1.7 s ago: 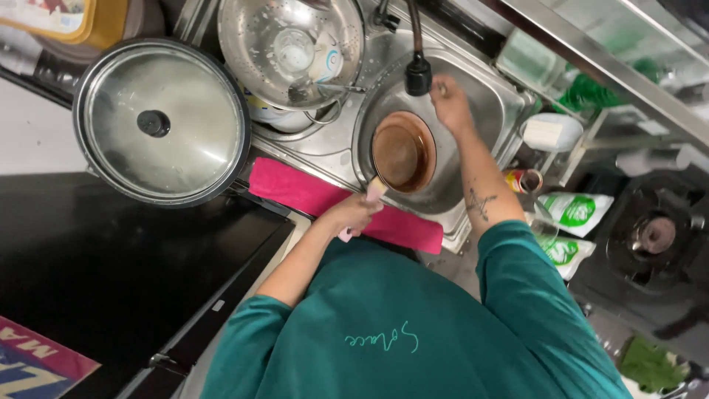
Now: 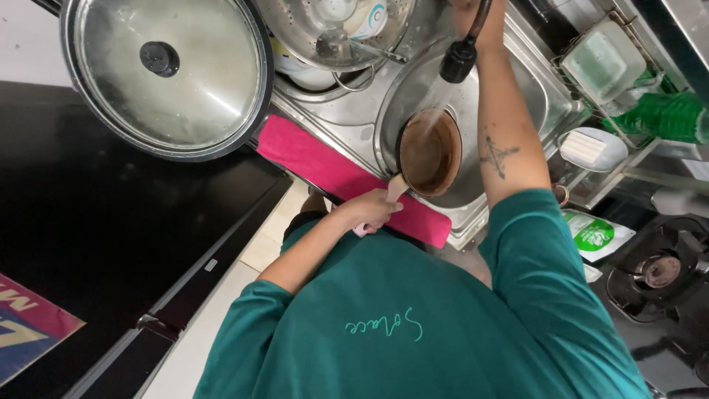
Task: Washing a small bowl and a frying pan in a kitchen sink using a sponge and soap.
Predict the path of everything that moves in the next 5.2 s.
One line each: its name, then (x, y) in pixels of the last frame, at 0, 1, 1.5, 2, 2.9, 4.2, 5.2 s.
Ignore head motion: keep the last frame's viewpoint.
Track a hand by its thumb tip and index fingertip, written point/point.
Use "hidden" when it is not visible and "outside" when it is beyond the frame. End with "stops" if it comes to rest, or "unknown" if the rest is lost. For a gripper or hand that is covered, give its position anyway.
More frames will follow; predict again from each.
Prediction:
small frying pan with pink handle: (429, 152) (455, 164) (431, 130) (436, 88) (437, 85) (453, 143) (461, 132)
flexible faucet with black spray head: (458, 61) (453, 53) hidden hidden (486, 53) (473, 51) (473, 51)
left hand: (401, 206)/(394, 212) (421, 209)/(414, 213) (402, 193)/(398, 195) (400, 169)/(402, 169) (402, 166)/(401, 167) (383, 189)/(383, 185) (407, 188)/(401, 181)
right hand: outside (457, 43)/(465, 43) unknown

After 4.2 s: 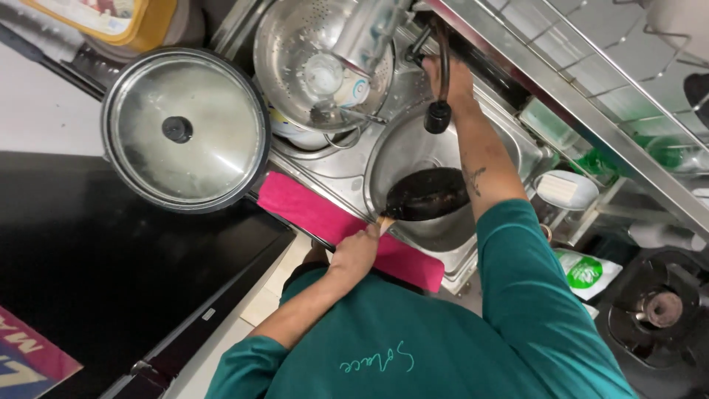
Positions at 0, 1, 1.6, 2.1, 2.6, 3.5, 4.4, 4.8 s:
small frying pan with pink handle: (428, 194) (434, 185) (454, 189) (462, 184) (475, 186) (467, 193) (436, 214) (432, 207)
yellow-green sponge: hidden hidden (468, 194) (468, 194) (468, 194) (468, 194) (409, 226) (439, 239)
clear plastic soap tub: (551, 125) (551, 125) (551, 125) (581, 125) (530, 164) (566, 142) hidden hidden
left hand: (367, 238)/(367, 235) (389, 236)/(384, 230) (401, 251)/(393, 247) (410, 247)/(401, 245) (413, 249)/(407, 246) (401, 257)/(397, 253) (375, 273)/(376, 266) (367, 266)/(372, 258)
right hand: (422, 65)/(426, 66) (475, 181)/(468, 184) (575, 136)/(572, 148) (590, 141)/(579, 156) (555, 181)/(562, 180) (507, 167)/(516, 159) (399, 221)/(397, 215) (438, 223)/(440, 222)

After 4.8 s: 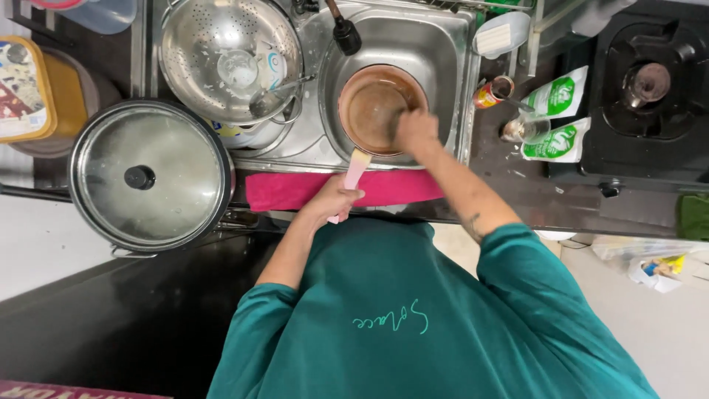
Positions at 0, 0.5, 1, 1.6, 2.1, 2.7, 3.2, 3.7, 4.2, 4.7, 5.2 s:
small frying pan with pink handle: (382, 110) (389, 112) (399, 113) (388, 118) (381, 103) (394, 84) (387, 85) (385, 85) (391, 95) (416, 87) (418, 84)
yellow-green sponge: (397, 125) (396, 124) (377, 136) (368, 99) (355, 129) (395, 124) (381, 113) (392, 141) (413, 157) (430, 126) hidden
left hand: (360, 193)/(362, 186) (360, 194)/(364, 187) (362, 192)/(367, 188) (351, 191)/(350, 181) (354, 175)/(351, 168) (399, 146)/(388, 145) (379, 131)/(363, 122) (396, 119)/(394, 132) (387, 137)/(386, 137) (385, 150)/(381, 126) (372, 153)/(369, 125)
right hand: (401, 125)/(404, 125) (398, 126)/(399, 110) (374, 150)/(374, 137) (381, 115)/(378, 109) (355, 139)/(365, 131) (394, 116)/(377, 127) (371, 109)/(373, 120) (374, 128)/(376, 137) (394, 151)/(388, 148) (445, 108)/(417, 111) (463, 88)/(442, 79)

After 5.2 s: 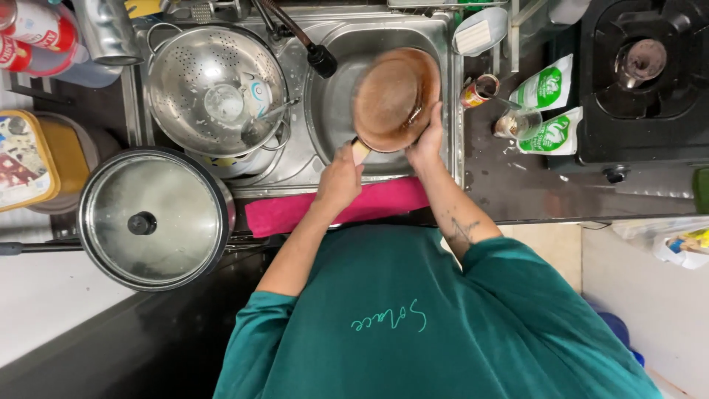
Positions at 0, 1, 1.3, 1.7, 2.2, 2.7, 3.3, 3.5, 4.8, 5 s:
small frying pan with pink handle: (395, 100) (383, 93) (384, 97) (393, 106) (384, 102) (384, 97) (378, 87) (381, 87) (352, 86) (352, 86)
yellow-green sponge: hidden hidden hidden hidden hidden (414, 107) hidden hidden (398, 37) outside
left hand: (358, 174)/(352, 148) (376, 162)/(377, 162) (376, 163)/(373, 166) (372, 172)/(366, 177) (377, 171)/(368, 160) (373, 168)/(365, 158) (384, 143)/(374, 122) (379, 147)/(373, 126) (251, 134)/(255, 134) (251, 134)/(250, 130)
right hand: (443, 98)/(422, 89) (409, 113)/(421, 102) (369, 119)/(378, 85) (362, 113)/(359, 85) (409, 94)/(410, 78) (412, 88)/(400, 102) (385, 124)/(379, 131) (376, 114)/(370, 122) (389, 41)/(402, 34) outside

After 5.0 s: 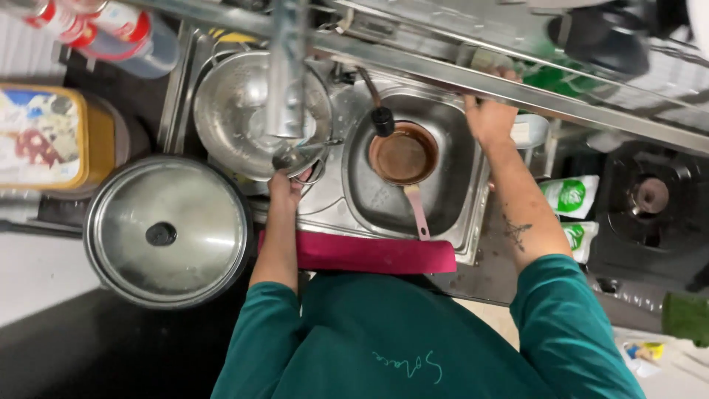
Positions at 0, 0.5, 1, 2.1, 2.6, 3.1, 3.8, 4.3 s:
small frying pan with pink handle: (402, 153) (402, 157) (433, 171) (449, 174) (435, 175) (427, 180) (366, 178) (320, 158)
yellow-green sponge: (483, 64) (481, 91) stops
steel colander holding cups and a ladle: (263, 115) (282, 142) (309, 174) (402, 183) (407, 173) (398, 182) (343, 186) (299, 164)
left hand: (290, 168)/(289, 162) (305, 198)/(301, 195) (319, 228)/(309, 221) (377, 212)/(368, 202) (381, 204)/(379, 200) (374, 221)/(367, 213) (327, 233)/(319, 222) (301, 214)/(299, 213)
right hand: (461, 94)/(481, 75) (400, 210)/(414, 212) (439, 232)/(438, 235) (468, 239)/(470, 240) (442, 224)/(437, 228) (442, 235)/(436, 241) (401, 237)/(397, 242) (356, 208)/(352, 211)

